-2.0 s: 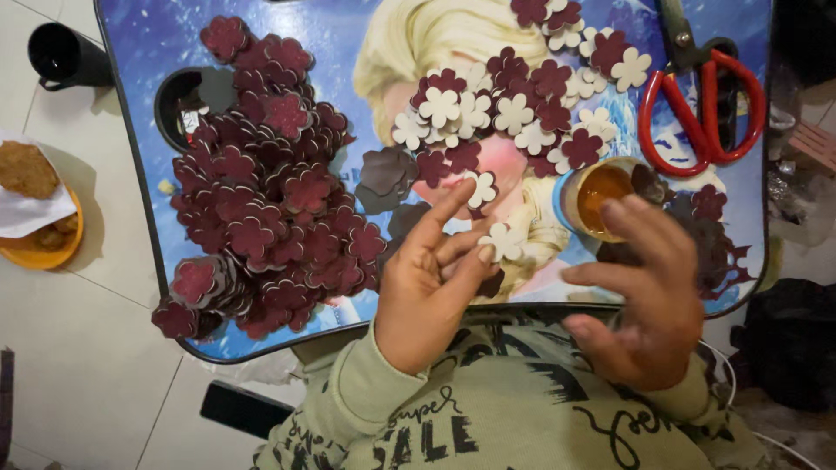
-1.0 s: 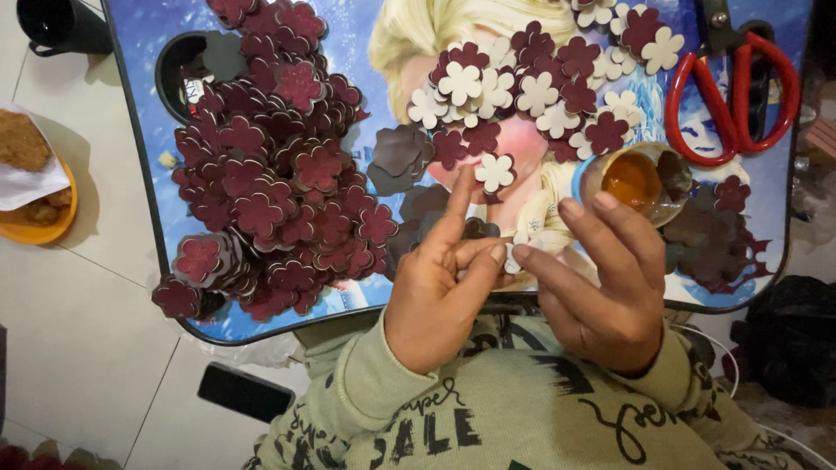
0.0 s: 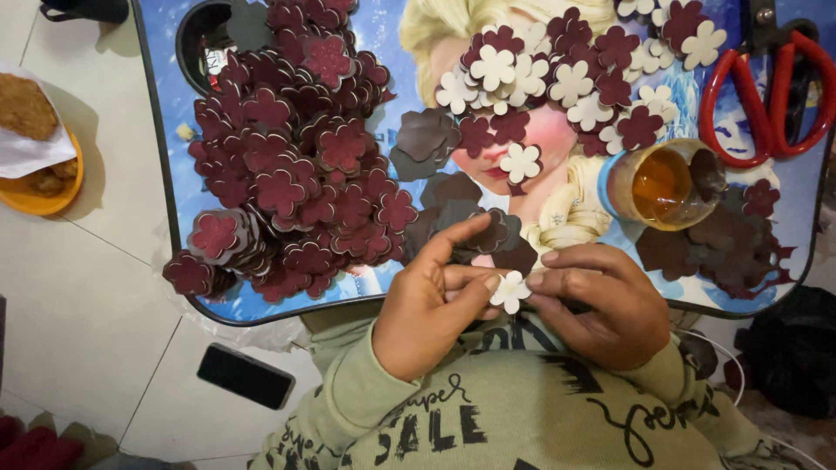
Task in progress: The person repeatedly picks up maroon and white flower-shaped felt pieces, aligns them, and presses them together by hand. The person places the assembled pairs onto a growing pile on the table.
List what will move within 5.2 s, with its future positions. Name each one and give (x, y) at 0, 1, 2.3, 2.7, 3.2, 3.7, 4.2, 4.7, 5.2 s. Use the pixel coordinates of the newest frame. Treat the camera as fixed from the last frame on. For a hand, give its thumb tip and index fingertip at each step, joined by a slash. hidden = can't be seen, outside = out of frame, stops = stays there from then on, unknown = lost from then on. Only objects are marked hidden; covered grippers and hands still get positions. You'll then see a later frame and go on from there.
small white and maroon flower piece: (509, 290) (520, 273) (524, 279) (547, 235) (538, 219) (480, 227) (490, 260) (497, 273) (486, 260)
larger dark flower piece: (495, 232) (502, 236) (502, 242) (512, 305) (529, 295) (458, 250) (476, 239) (487, 257) (487, 257)
left hand: (493, 283)/(484, 222) (481, 260)/(477, 240) (466, 247)/(470, 235) (502, 272)/(503, 254) (517, 317)/(505, 252) (431, 257)/(444, 220) (450, 252)/(462, 194) (465, 268)/(471, 219) (459, 258)/(475, 215)
right hand: (536, 298)/(540, 279) (537, 280)/(540, 218) (549, 276)/(554, 199) (571, 243)/(642, 183) (569, 231)/(651, 197) (518, 233)/(568, 189) (522, 259)/(605, 175) (520, 260)/(548, 150) (516, 245)/(541, 145)

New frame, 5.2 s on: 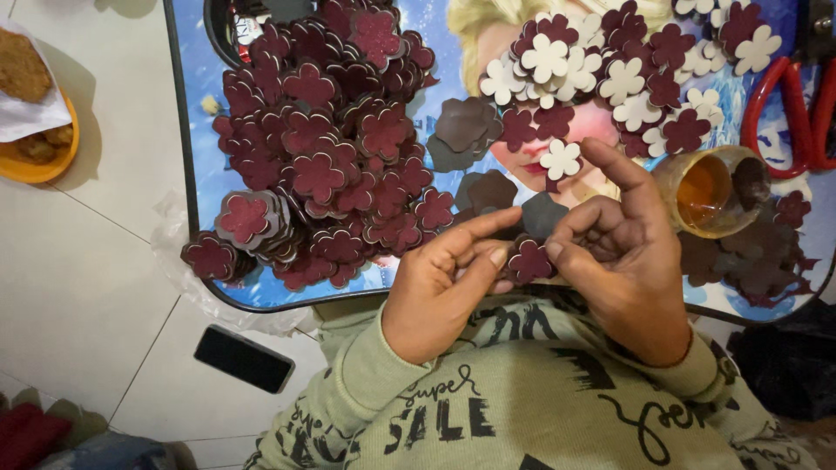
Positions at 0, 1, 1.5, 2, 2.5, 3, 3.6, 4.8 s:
small white and maroon flower piece: (528, 261) (519, 255) (527, 260) (532, 259) (541, 250) (545, 221) (526, 231) (204, 234)
larger dark flower piece: (525, 257) (519, 254) (526, 256) (532, 255) (541, 248) (545, 220) (528, 232) (200, 235)
left hand: (500, 257)/(517, 215) (509, 270)/(502, 206) (510, 276)/(507, 209) (519, 258)/(512, 196) (529, 244)/(516, 185) (540, 237)/(526, 161) (494, 246)/(487, 200) (173, 246)/(159, 233)
right hand: (560, 248)/(595, 148) (567, 243)/(610, 145) (550, 256)/(578, 158) (552, 256)/(586, 154) (559, 257)/(594, 148) (570, 232)/(614, 124) (575, 236)/(620, 106) (567, 197)/(603, 106)

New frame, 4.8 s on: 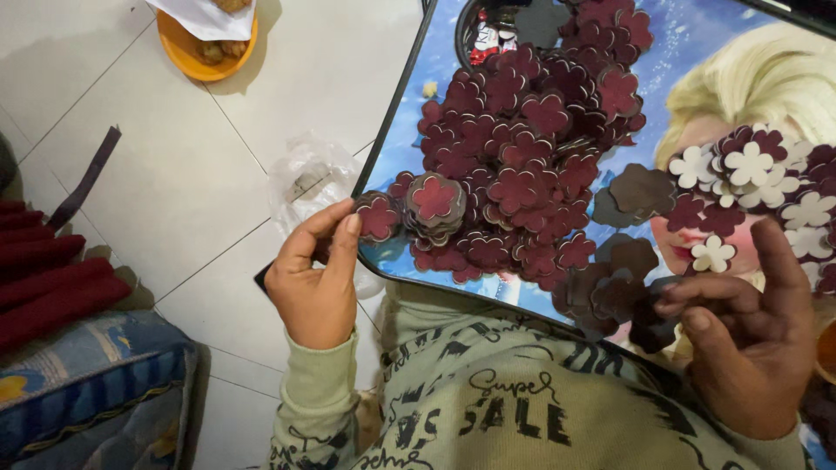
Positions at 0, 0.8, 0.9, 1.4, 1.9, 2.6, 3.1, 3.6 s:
left hand: (354, 219)/(344, 203) (396, 237)/(375, 204) (397, 235)/(376, 205) (505, 264)/(509, 252) (821, 411)/outside (800, 381)/outside (792, 378)/outside (794, 375)/outside
right hand: (694, 312)/(763, 249) (701, 324)/(788, 249) (707, 333)/(796, 259) outside outside (826, 400)/outside outside outside

